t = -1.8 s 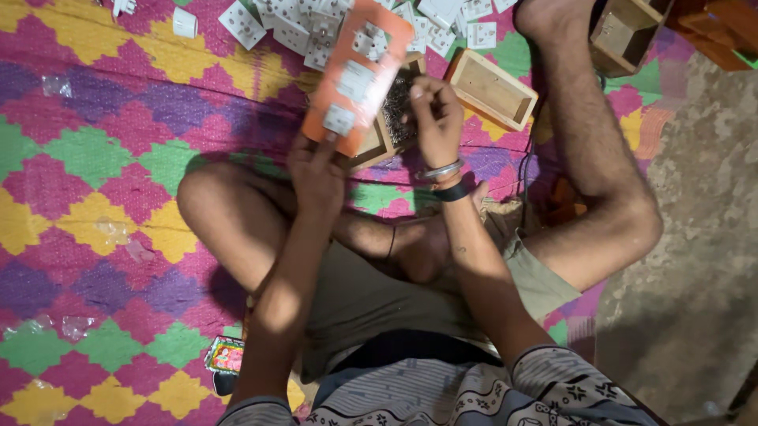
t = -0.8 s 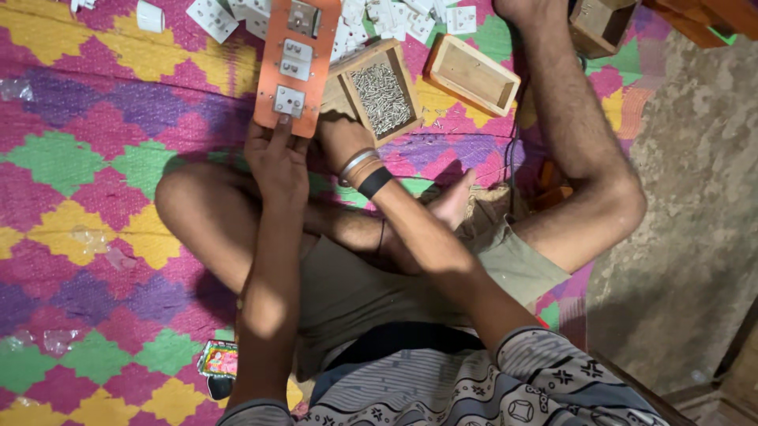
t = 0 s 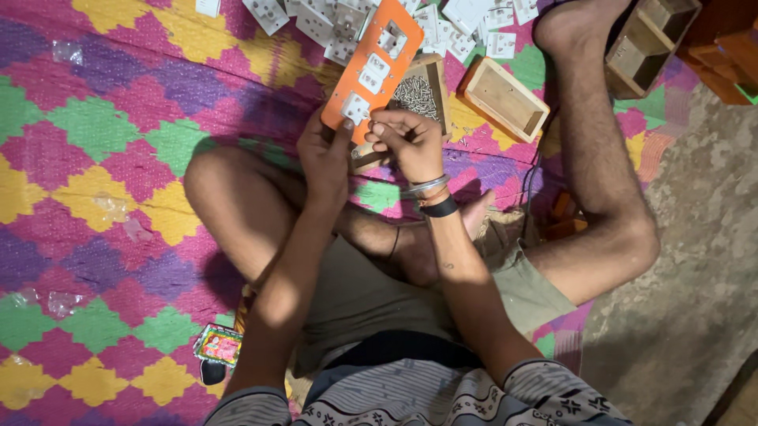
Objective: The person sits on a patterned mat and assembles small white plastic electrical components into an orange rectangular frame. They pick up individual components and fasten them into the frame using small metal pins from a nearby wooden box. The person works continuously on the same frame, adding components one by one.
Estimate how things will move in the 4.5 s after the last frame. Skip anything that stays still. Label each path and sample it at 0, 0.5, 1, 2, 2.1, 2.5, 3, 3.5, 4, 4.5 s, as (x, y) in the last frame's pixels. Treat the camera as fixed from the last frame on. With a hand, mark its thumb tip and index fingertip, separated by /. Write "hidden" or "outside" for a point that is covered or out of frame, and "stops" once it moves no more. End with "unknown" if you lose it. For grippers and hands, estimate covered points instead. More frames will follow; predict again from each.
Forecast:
left hand: (350, 120)/(343, 101) (354, 123)/(349, 105) (352, 124)/(348, 109) (340, 126)/(335, 112) (343, 125)/(338, 110) (347, 125)/(341, 109) (344, 126)/(339, 116) stops
right hand: (378, 127)/(376, 117) (382, 123)/(378, 120) (375, 121)/(377, 119) (360, 142)/(369, 126) (363, 138)/(375, 114) (367, 132)/(375, 117) (362, 133)/(373, 121) (363, 130)/(372, 126) (360, 143)/(369, 134) (369, 135)/(372, 124)

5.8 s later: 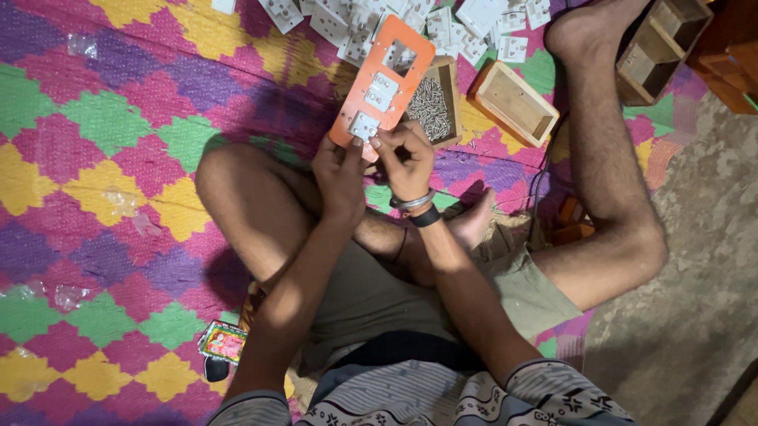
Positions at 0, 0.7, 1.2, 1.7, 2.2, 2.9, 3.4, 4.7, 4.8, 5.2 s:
orange rectangular switch frame: (383, 89) (385, 91) (384, 88) (371, 84) (373, 83) (373, 85) (365, 81) (343, 78) (345, 77) (356, 78)
left hand: (357, 138)/(353, 124) (359, 140)/(355, 124) (363, 139)/(359, 123) (352, 134)/(347, 118) (353, 130)/(345, 113) (354, 133)/(346, 115) (346, 132)/(339, 116) (325, 124)/(317, 109) (326, 122)/(317, 108) (335, 125)/(327, 108)
right hand: (374, 140)/(383, 139) (375, 143)/(388, 132) (383, 142)/(388, 130) (384, 134)/(385, 126) (380, 139)/(382, 125) (378, 138)/(379, 126) (396, 136)/(398, 133) (431, 148)/(427, 143) (472, 137)/(467, 131) (480, 133)/(486, 125)

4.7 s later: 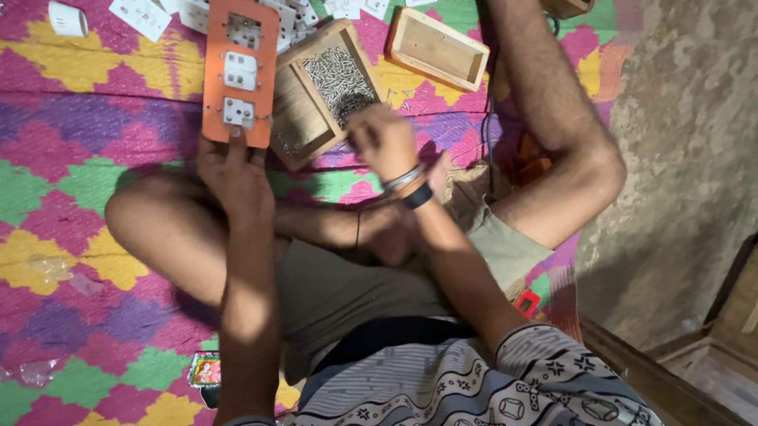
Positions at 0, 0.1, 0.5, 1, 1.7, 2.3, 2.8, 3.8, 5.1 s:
orange rectangular switch frame: (240, 71) (241, 70) (253, 68) (265, 66) (272, 69) (296, 67) (326, 75) (334, 76) (339, 92)
left hand: (238, 127)/(224, 113) (237, 125)/(223, 112) (248, 126)/(233, 109) (260, 124)/(245, 108) (263, 125)/(249, 107) (282, 122)/(272, 104) (309, 126)/(299, 104) (315, 131)/(308, 109) (313, 137)/(311, 119)
right hand: (358, 122)/(352, 118) (401, 98)/(394, 92) (410, 91)/(413, 81) (403, 89)/(409, 86) (400, 87)/(409, 81) (368, 109)/(367, 100) (331, 112)/(332, 105) (325, 114)/(324, 106) (354, 97)/(362, 92)

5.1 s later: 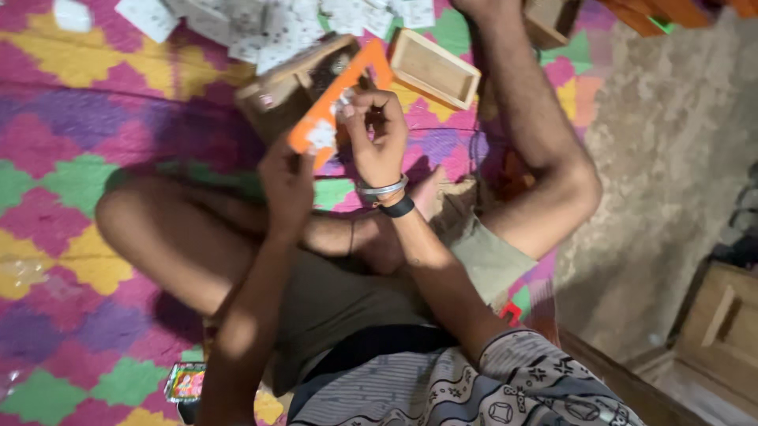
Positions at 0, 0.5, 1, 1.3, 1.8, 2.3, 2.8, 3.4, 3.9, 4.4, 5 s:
orange rectangular switch frame: (340, 103) (307, 90) (315, 90) (314, 90) (323, 88) (330, 86) (326, 84) (323, 82) (315, 82) (301, 78) (317, 72)
left hand: (312, 144)/(311, 127) (285, 136)/(277, 120) (295, 134)/(286, 118) (294, 135)/(286, 118) (303, 133)/(295, 114) (311, 134)/(303, 114) (306, 135)/(297, 119) (305, 135)/(296, 119) (298, 135)/(296, 125) (285, 134)/(278, 120) (292, 135)/(282, 113)
right hand: (354, 108)/(362, 105) (412, 105)/(413, 95) (402, 104)/(401, 96) (408, 100)/(412, 94) (336, 139)/(335, 135) (341, 134)/(337, 133) (330, 132)/(331, 126) (331, 129)/(330, 125) (314, 138)/(325, 136) (309, 168)/(311, 147) (353, 130)/(349, 132)

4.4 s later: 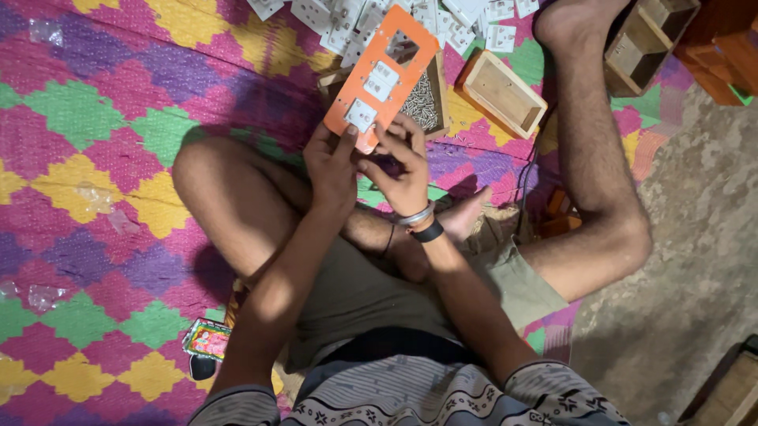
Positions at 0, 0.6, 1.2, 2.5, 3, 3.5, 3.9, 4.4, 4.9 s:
orange rectangular switch frame: (381, 79) (400, 76) (383, 145) (359, 136) (359, 147) (364, 146) (369, 149) (357, 130) (343, 122)
white square socket module: (501, 38) (501, 38) (501, 38) (501, 38) (501, 36) (533, 45) (407, 143) (382, 121) (367, 105)
left hand: (352, 128)/(348, 114) (362, 130)/(358, 108) (388, 196)/(375, 118) (377, 153)/(355, 93) (381, 165)/(361, 105) (382, 164)/(367, 106) (385, 167)/(377, 110) (379, 150)/(350, 89) (371, 137)/(335, 82)
right hand: (367, 165)/(376, 145) (418, 137)/(412, 138) (431, 138)/(413, 144) (446, 120)/(451, 115) (495, 14)/(504, 22) (528, 31)/(543, 15) (406, 142)/(414, 136) (432, 105)/(437, 101) (412, 111)/(420, 107)

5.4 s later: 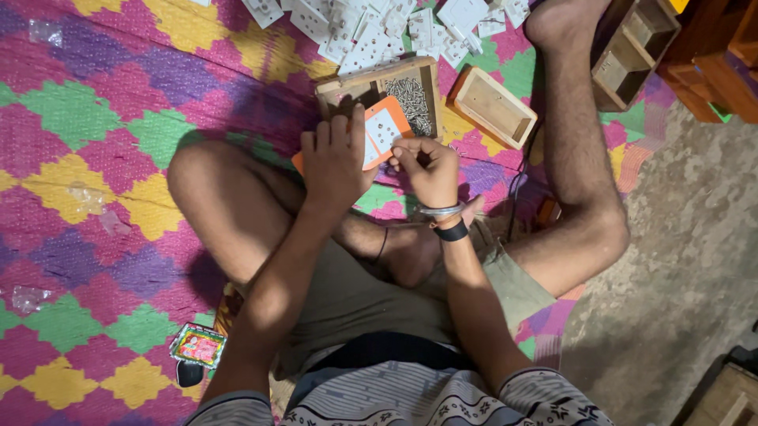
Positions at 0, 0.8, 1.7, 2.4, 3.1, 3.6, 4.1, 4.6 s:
orange rectangular switch frame: (354, 144) (337, 127) (358, 147) (369, 157) (369, 153) (367, 132) (298, 105) (309, 106)
white square socket module: (383, 131) (358, 111) (392, 138) (398, 152) (400, 141) (380, 109) (296, 71) (310, 71)
left hand: (376, 160)/(358, 105) (361, 143)/(324, 88) (376, 164)/(370, 109) (381, 174)/(385, 120) (386, 177)/(387, 128) (363, 161)/(370, 112) (296, 127)/(277, 72) (308, 125)/(290, 71)
right hand: (397, 148)/(395, 143) (399, 128)/(407, 115) (420, 143)/(418, 135) (406, 140)/(406, 135) (423, 134)/(417, 134) (417, 108)/(405, 119) (359, 145)/(355, 140) (330, 144)/(349, 139)

